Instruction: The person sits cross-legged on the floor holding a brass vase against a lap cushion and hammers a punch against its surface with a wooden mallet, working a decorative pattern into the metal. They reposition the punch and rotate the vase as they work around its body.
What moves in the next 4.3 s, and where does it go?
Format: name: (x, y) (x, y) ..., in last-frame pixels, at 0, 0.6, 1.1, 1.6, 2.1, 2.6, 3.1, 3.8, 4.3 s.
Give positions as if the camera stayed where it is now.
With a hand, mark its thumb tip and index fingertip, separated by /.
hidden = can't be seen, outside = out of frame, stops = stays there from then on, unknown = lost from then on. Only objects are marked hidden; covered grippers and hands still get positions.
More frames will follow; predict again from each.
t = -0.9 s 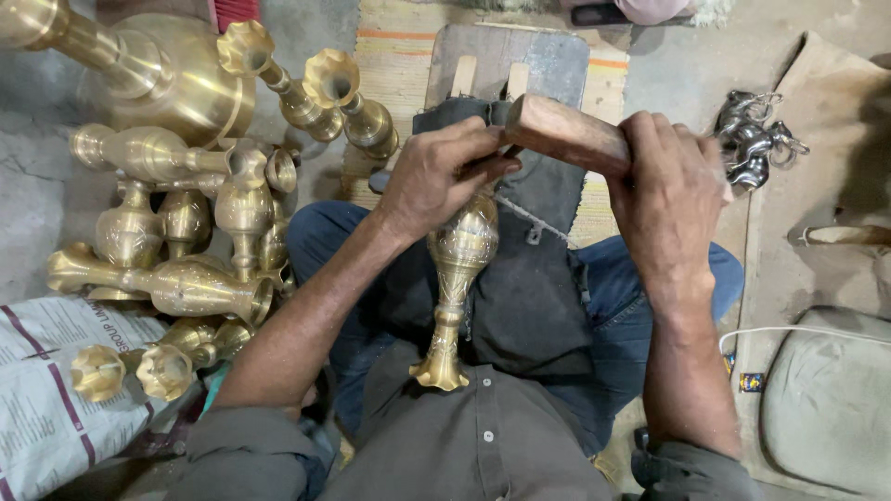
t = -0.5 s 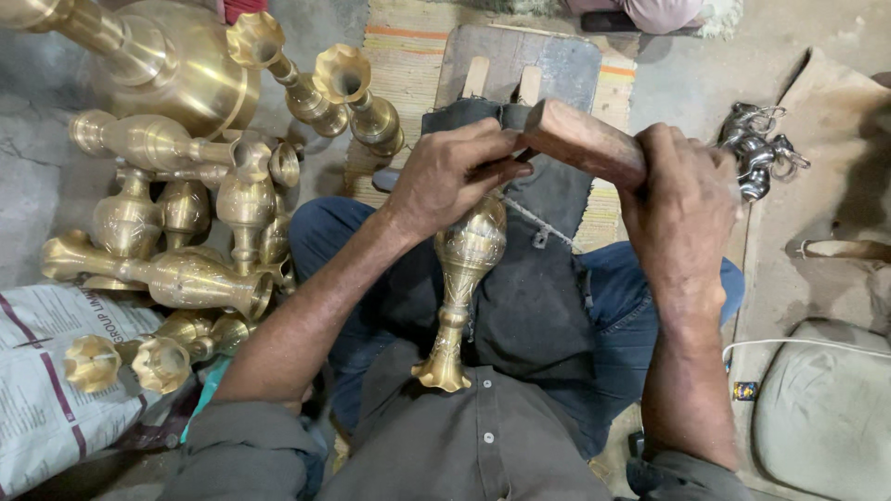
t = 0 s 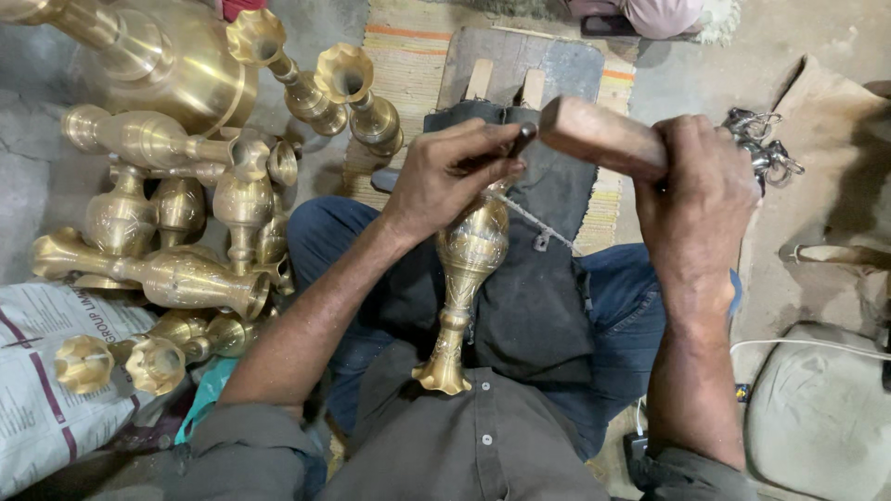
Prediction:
wooden mallet: (617, 142) (608, 122) (629, 126) (622, 120) (598, 137) (665, 108) (591, 140) (619, 130) (562, 127)
metal punch: (518, 146) (514, 152) (519, 147) (522, 148) (516, 150) (522, 148) (515, 153) (521, 149) (465, 113)
left hand: (518, 175)/(527, 137) (514, 177)/(517, 134) (516, 175)/(520, 137) (516, 174)/(521, 133) (515, 175)/(523, 136) (514, 174)/(521, 138) (516, 177)/(524, 138) (514, 181)/(524, 145) (480, 140)/(484, 103)
right hand: (639, 159)/(657, 149) (639, 132)/(662, 115) (625, 146)/(652, 128) (626, 152)/(653, 138) (618, 153)/(651, 137) (606, 144)/(639, 120) (612, 146)/(649, 132) (609, 153)/(639, 140) (540, 173)/(563, 135)

